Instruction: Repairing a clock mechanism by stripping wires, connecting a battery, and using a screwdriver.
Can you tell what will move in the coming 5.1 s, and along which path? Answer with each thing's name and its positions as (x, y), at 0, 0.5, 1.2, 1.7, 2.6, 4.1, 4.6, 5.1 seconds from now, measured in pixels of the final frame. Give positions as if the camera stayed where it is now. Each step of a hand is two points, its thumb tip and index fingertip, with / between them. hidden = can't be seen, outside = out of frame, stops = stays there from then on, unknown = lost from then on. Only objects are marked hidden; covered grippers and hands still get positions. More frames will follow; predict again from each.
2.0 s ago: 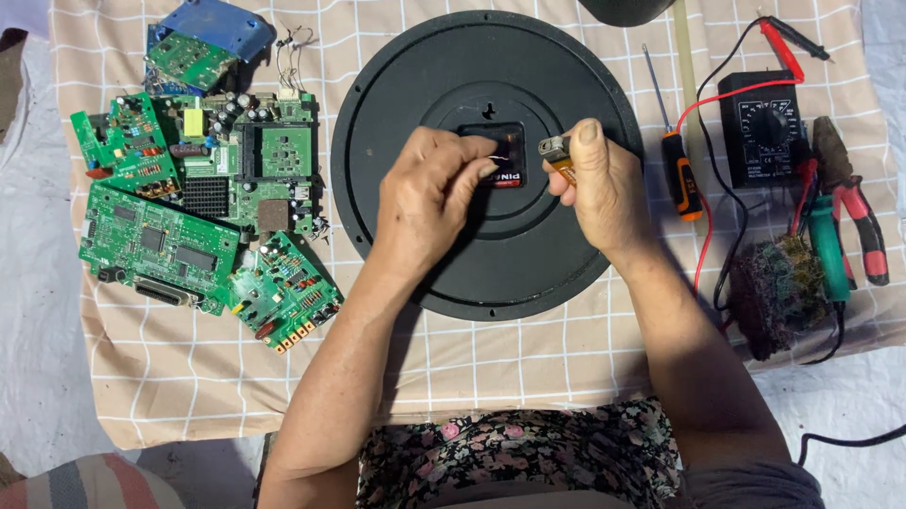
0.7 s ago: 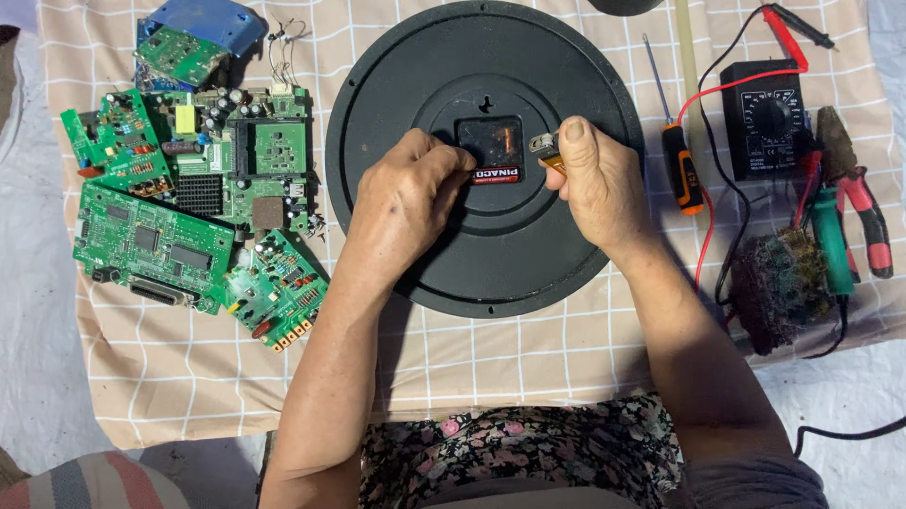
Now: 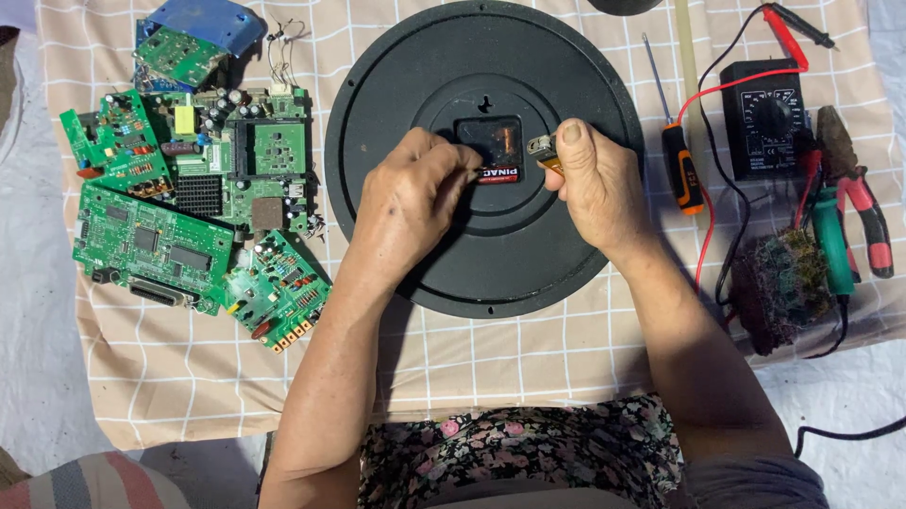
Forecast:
orange lighter: (551, 158) (549, 168) (549, 175) (556, 159) (556, 162) (595, 139) (574, 154) (546, 178)
thin white wire: (474, 170) (513, 159) (508, 158) (487, 160) (469, 176) (489, 159) (466, 145) (448, 160)
left hand: (467, 171)/(477, 163) (502, 165)/(506, 152) (504, 162)/(507, 148) (482, 162)/(485, 156) (461, 178)/(466, 172) (493, 165)/(491, 150) (456, 145)/(450, 125) (445, 143)/(444, 112)
right hand: (575, 124)/(544, 170) (553, 133)/(550, 192) (561, 136)/(540, 191) (582, 117)/(545, 174) (584, 120)/(545, 170) (536, 155)/(560, 150) (520, 172)/(543, 167) (504, 201)/(521, 186)

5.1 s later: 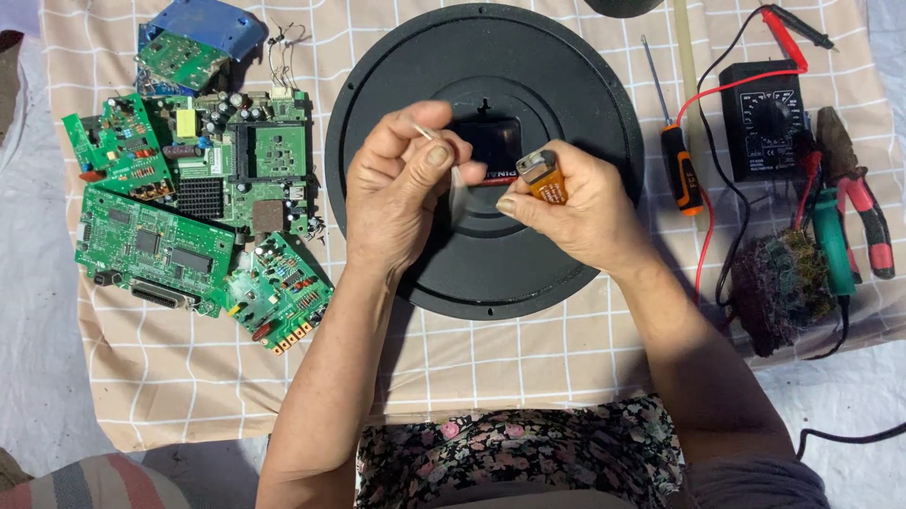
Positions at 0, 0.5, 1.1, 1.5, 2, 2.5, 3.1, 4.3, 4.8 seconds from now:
orange lighter: (546, 180) (580, 154) (585, 153) (573, 156) (572, 182) (559, 182) (554, 186) (568, 169) (564, 169)
thin white wire: (449, 161) (499, 158) (515, 171) (500, 153) (494, 143) (507, 153) (511, 160) (485, 173) (484, 172)
left hand: (445, 145)/(444, 114) (505, 170)/(500, 153) (504, 170)/(503, 161) (487, 158)/(487, 152) (479, 147)/(479, 136) (492, 158)/(492, 148) (497, 165)/(499, 157) (474, 173)/(469, 173) (475, 175)/(471, 173)
right hand: (504, 202)/(521, 187) (521, 175)/(549, 163) (522, 173)/(549, 164) (530, 166)/(552, 164) (572, 131)/(552, 185) (562, 134)/(537, 189) (563, 136)/(535, 191) (606, 112)/(547, 174) (595, 113)/(544, 173)

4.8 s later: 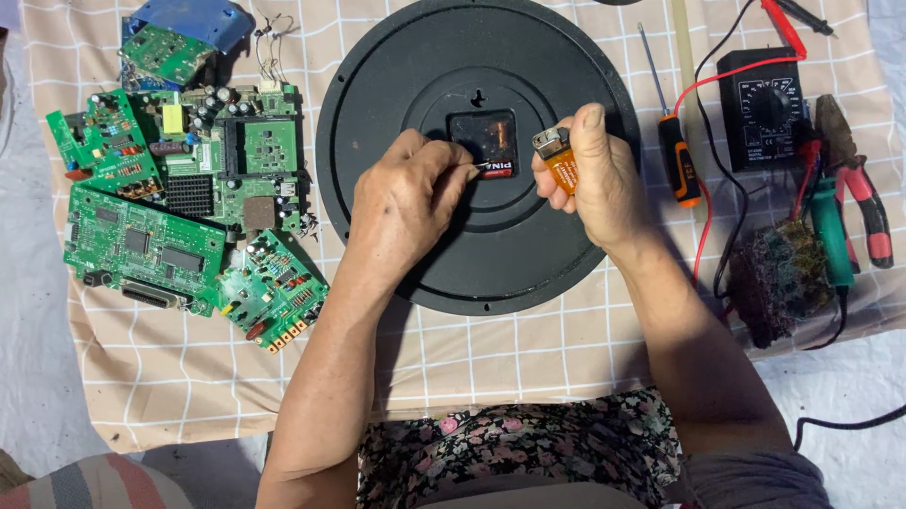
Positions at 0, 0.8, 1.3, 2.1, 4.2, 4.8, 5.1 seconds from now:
orange lighter: (559, 161) (556, 164) (565, 151) (620, 115) (643, 102) (617, 126) (604, 131)
thin white wire: (478, 165) (478, 166) (481, 146) (516, 147) (512, 138) (538, 172) (534, 166)
left hand: (469, 168)/(464, 167) (468, 167)/(463, 166) (471, 154)/(468, 147) (456, 156)/(462, 144) outside (527, 211)/(516, 184) (527, 179)/(522, 153)
right hand: (590, 103)/(540, 166) (583, 111)/(538, 170) (581, 117)/(549, 138) (560, 143)/(563, 134) (581, 127)/(583, 123) (564, 156)/(569, 145) (550, 164)/(553, 147)

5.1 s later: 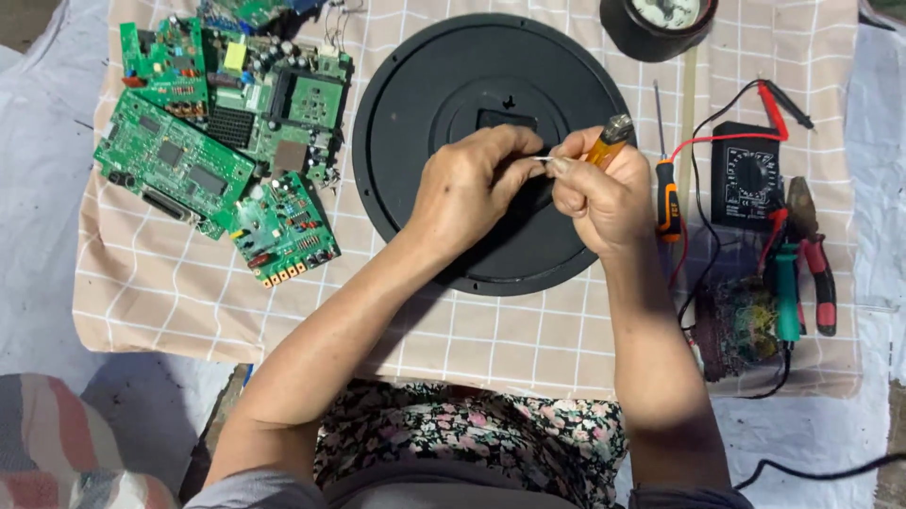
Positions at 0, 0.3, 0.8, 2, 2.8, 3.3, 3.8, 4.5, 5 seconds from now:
orange lighter: (606, 146) (606, 143) (593, 138) (548, 169) (548, 174) (553, 184) (554, 182) (560, 169) (554, 172)
thin white wire: (542, 158) (544, 146) (463, 122) (507, 147) (512, 153) (514, 155) (516, 157) (478, 149) (479, 155)
left hand: (535, 163)/(536, 140) (528, 147)/(531, 141) (452, 120)/(455, 114) (493, 146)/(498, 139) (498, 152)/(502, 143) (499, 156)/(505, 145) (501, 157)/(507, 147) (471, 145)/(469, 142) (468, 150)/(472, 149)
right hand: (555, 164)/(561, 151) (554, 159)/(561, 147) (567, 140)/(571, 129) (558, 150)/(545, 182) (558, 149)/(538, 192) (564, 149)/(535, 194) (569, 143)/(538, 192) (578, 134)/(543, 181) (575, 138)/(540, 185)

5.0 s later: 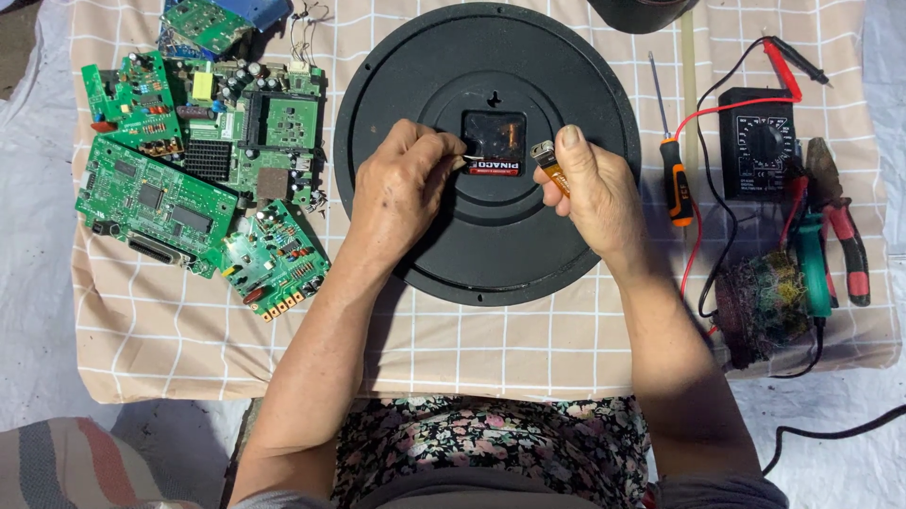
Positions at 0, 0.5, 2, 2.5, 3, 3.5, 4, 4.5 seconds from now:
thin white wire: (469, 158) (467, 159) (467, 160) (467, 159) (466, 158) (470, 160) (502, 160) (505, 160)
left hand: (456, 155)/(460, 154) (455, 156)/(460, 157) (455, 157)/(457, 157) (453, 155)/(455, 157) (456, 155)/(456, 157) (458, 157)/(460, 158) (486, 163)/(487, 154) (488, 161)/(489, 151)
right hand: (569, 129)/(537, 181) (569, 131)/(534, 182) (568, 132)/(531, 184) (567, 134)/(530, 185) (565, 134)/(530, 188) (561, 132)/(534, 197) (532, 154)/(539, 196) (559, 145)/(537, 191)

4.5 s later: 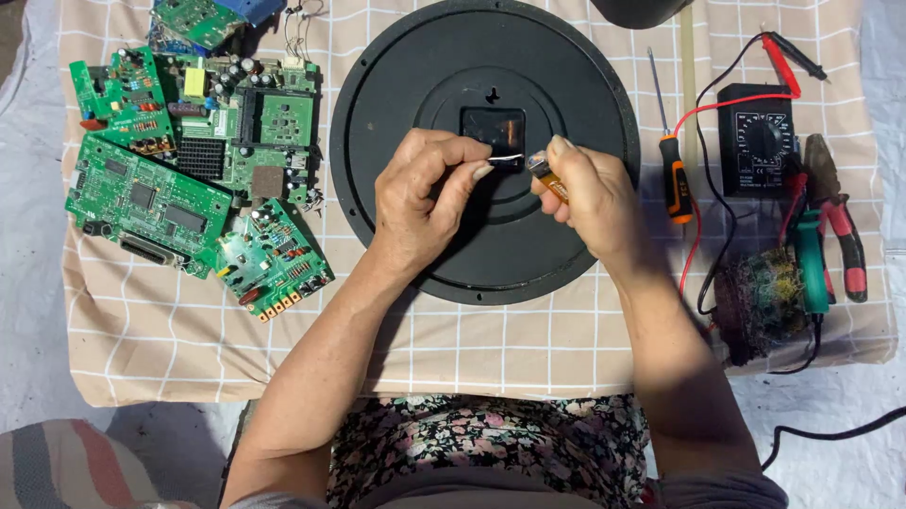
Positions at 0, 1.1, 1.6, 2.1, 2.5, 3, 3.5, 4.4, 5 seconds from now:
thin white wire: (503, 158) (481, 150) (460, 156) (457, 157) (456, 157) (455, 153) (459, 155) (461, 167) (462, 164)
left hand: (485, 160)/(486, 150) (468, 150)/(469, 142) (450, 153)/(450, 151) (445, 156)/(445, 156) (442, 156)/(442, 155) (443, 151)/(443, 150) (447, 155)/(447, 155) (448, 161)/(448, 164) (446, 161)/(446, 163)

